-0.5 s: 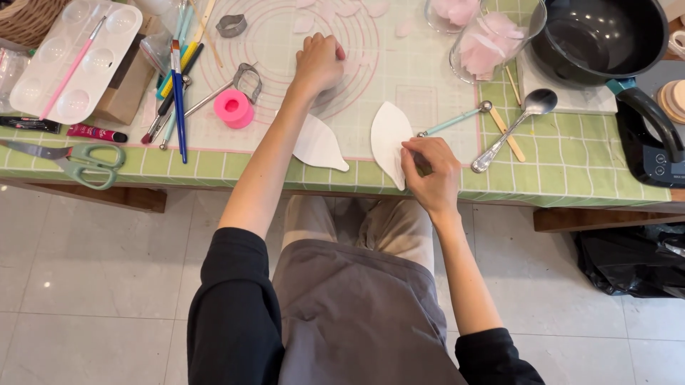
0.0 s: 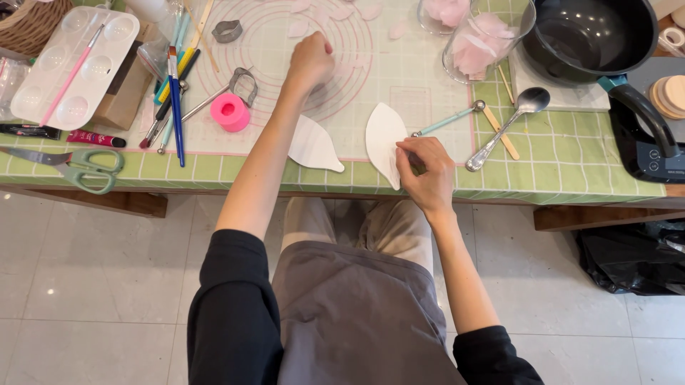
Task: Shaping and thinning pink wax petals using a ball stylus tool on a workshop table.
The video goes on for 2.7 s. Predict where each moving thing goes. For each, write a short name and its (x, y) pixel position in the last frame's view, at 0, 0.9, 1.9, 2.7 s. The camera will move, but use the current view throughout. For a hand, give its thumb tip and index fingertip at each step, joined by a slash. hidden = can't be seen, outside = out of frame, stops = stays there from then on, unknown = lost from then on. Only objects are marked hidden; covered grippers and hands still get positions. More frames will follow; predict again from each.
pale pink wax petal: hidden (339, 63) (347, 56) (304, 29)
left hand: (323, 59)/(327, 52) (317, 61)/(318, 59) (340, 46)/(332, 49) (299, 22)/(289, 24)
right hand: (400, 151)/(400, 145) (401, 152)/(399, 145) (366, 77)/(360, 51) (351, 57)/(355, 42)

